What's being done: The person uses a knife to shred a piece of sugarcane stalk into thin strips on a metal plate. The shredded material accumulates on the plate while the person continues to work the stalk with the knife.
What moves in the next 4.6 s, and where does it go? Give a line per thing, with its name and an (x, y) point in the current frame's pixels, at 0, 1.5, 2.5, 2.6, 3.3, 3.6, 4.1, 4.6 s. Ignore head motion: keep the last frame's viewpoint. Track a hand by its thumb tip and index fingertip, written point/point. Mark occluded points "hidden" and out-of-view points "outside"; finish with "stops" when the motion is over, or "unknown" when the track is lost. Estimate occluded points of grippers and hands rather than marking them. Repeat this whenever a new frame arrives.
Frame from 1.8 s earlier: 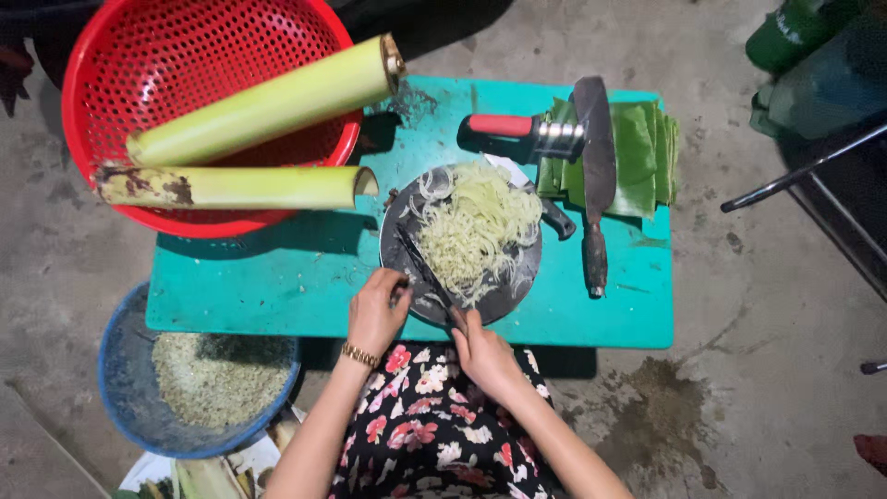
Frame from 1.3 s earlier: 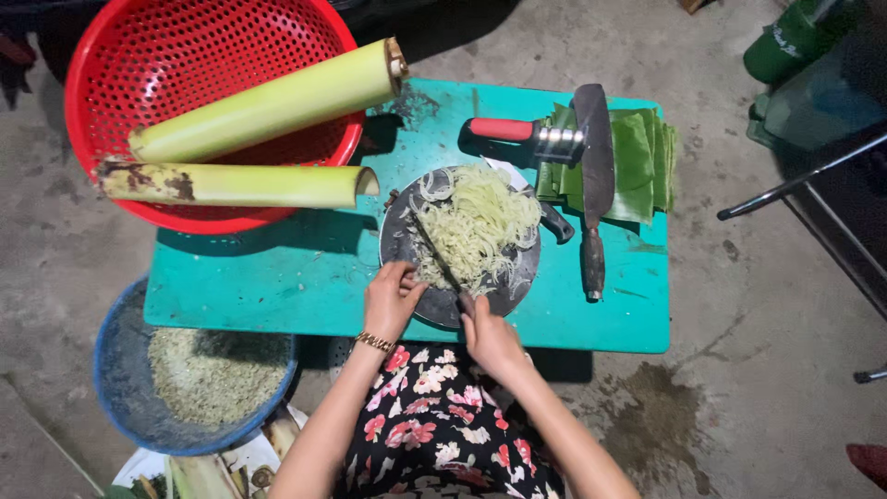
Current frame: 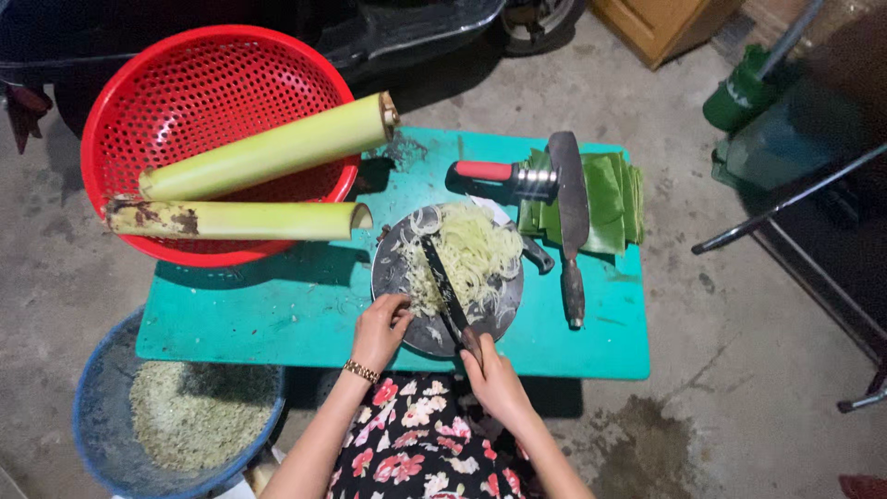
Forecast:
kitchen knife with dark blade and brown wooden handle: (453, 302) (467, 315) (436, 319) (435, 321) (450, 319) (437, 310) stops
left hand: (411, 311)/(409, 297) (403, 256)/(408, 245) (408, 303)/(404, 281) (410, 300)/(410, 285) (416, 298)/(410, 294) (413, 300)/(414, 295) (411, 303)/(412, 293) (406, 299)/(408, 291)
right hand: (464, 354)/(475, 343) (473, 373)/(485, 365) (457, 374)/(472, 366) (459, 374)/(474, 367) (475, 372)/(490, 366) (458, 358)/(471, 352) (455, 355)/(469, 349) (452, 351)/(466, 344)

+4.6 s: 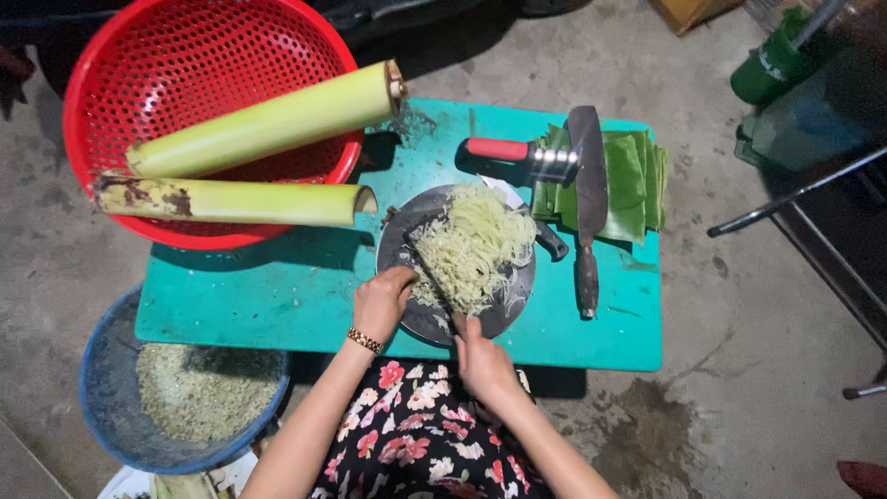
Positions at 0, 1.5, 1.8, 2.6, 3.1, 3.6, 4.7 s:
kitchen knife with dark blade and brown wooden handle: (441, 291) (435, 293) (436, 314) (429, 305) (454, 294) (517, 298) (527, 302)
left hand: (412, 282)/(413, 274) (408, 296)/(409, 285) (405, 292)/(408, 280) (382, 300)/(378, 295) (390, 297)/(383, 276) (459, 237)/(467, 212) (468, 235)/(476, 210)
right hand: (457, 335)/(471, 327) (458, 345)/(473, 334) (462, 360)/(475, 351) (450, 356)/(464, 346) (472, 354)/(486, 346) (516, 357)/(524, 352) (518, 365)/(526, 360)

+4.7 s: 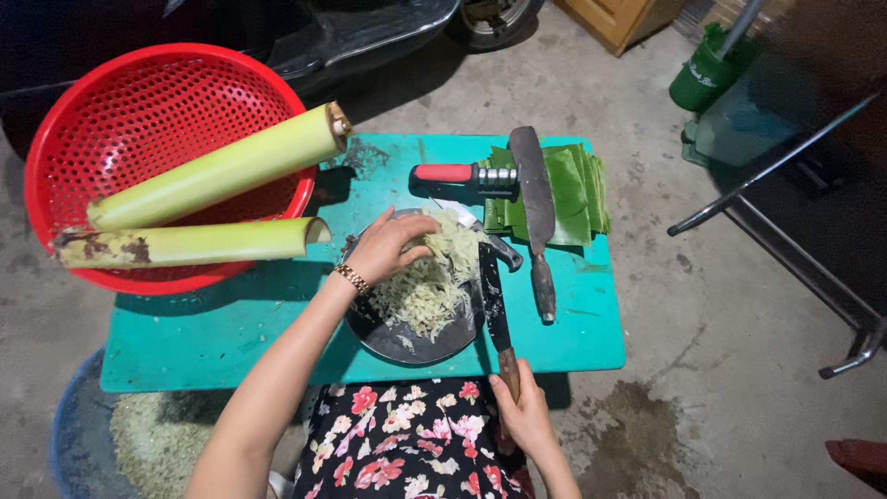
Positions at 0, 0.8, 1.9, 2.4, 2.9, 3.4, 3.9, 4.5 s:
kitchen knife with dark blade and brown wooden handle: (498, 315) (431, 327) (430, 317) (434, 313) (428, 320) (423, 322) (422, 316) (449, 316)
left hand: (431, 255)/(436, 230) (394, 284)/(390, 270) (399, 305)/(395, 294) (398, 301)/(396, 294) (392, 305)/(390, 295) (391, 305)/(390, 296) (405, 323)/(395, 298) (400, 262)/(386, 246)
right hand: (494, 378)/(503, 372) (453, 363)/(465, 351) (458, 369)/(471, 363) (460, 362)/(471, 353) (457, 368)/(469, 358) (452, 368)/(466, 360) (447, 361)/(461, 352) (468, 373)/(485, 366)

